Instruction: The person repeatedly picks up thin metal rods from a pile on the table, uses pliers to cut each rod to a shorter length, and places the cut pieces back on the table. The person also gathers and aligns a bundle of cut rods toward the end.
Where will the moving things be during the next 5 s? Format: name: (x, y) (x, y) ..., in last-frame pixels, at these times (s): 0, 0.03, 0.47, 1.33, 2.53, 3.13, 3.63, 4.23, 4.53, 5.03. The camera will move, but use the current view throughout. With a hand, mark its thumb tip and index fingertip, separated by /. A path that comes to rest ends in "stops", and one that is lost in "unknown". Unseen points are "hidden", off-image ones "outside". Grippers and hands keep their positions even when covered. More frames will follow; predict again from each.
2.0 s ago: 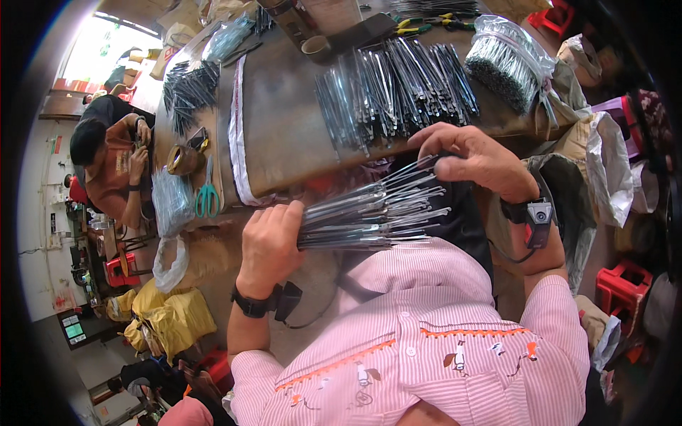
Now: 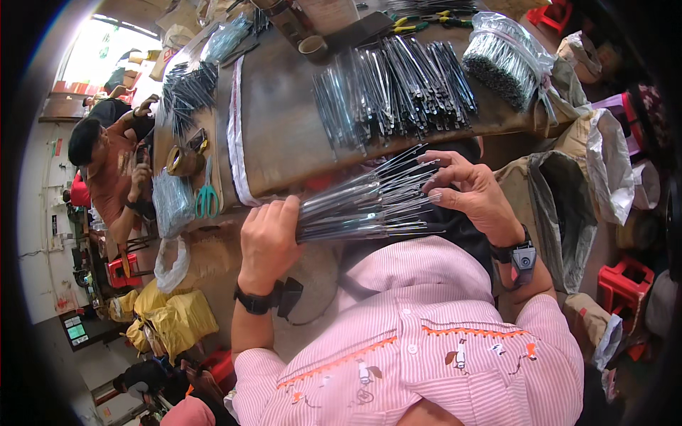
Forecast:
bundle of thin metal rods: (357, 208) (357, 208) (358, 207) (367, 206) (356, 199) (358, 196) (363, 192) (370, 193) stops
left hand: (295, 224)/(295, 201) (295, 224)/(295, 201) (301, 231)/(300, 198) (308, 230)/(309, 197) (309, 233)/(303, 196) (311, 228)/(308, 196) (316, 230)/(312, 195) (322, 220)/(318, 195) stops
right hand: (432, 197)/(427, 190) (430, 198)/(426, 190) (419, 190)/(412, 178) (427, 188)/(414, 179) (431, 195)/(426, 193) (421, 196)/(416, 196) (431, 189)/(425, 190) (428, 181)/(421, 180) (427, 180)/(421, 180) (433, 174)/(428, 174)

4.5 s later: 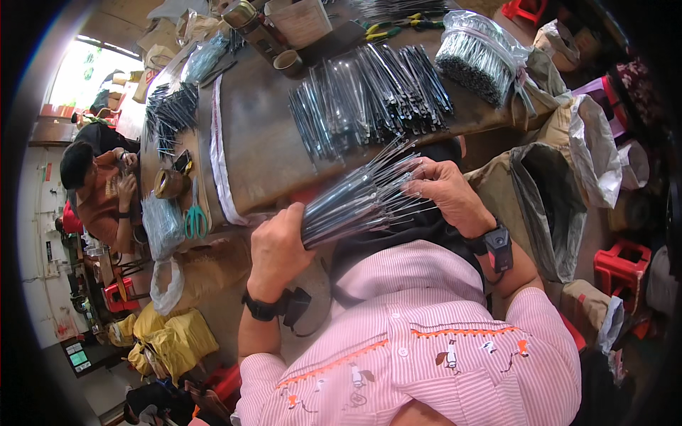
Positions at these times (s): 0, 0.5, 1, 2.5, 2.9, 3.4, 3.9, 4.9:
bundle of thin metal rods: (353, 202) (350, 201) (365, 200) (355, 191) (349, 187) (349, 182) (343, 178) (343, 173)
right hand: (405, 186)/(400, 186) (411, 180)/(406, 180) (469, 121)/(423, 117) (449, 136)/(431, 133) (417, 193)/(411, 178) (413, 179)/(408, 180) (413, 172)/(415, 167) (409, 168)/(412, 164)

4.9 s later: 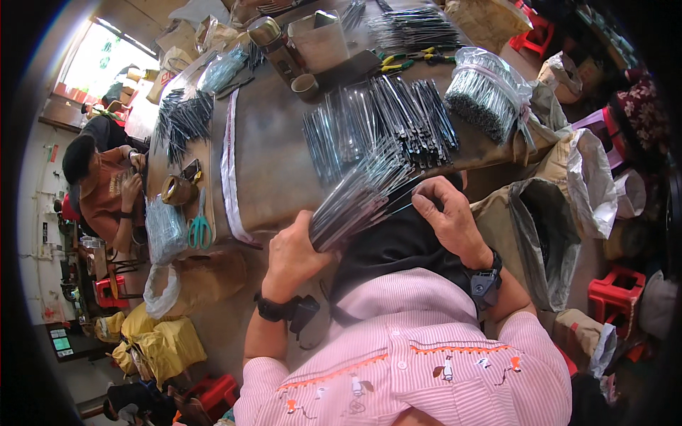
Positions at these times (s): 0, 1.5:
bundle of thin metal rods: (353, 200) (340, 206)
left hand: (325, 250)/(314, 219) (312, 254)/(294, 227)
right hand: (415, 201)/(418, 197) (386, 187)/(390, 184)

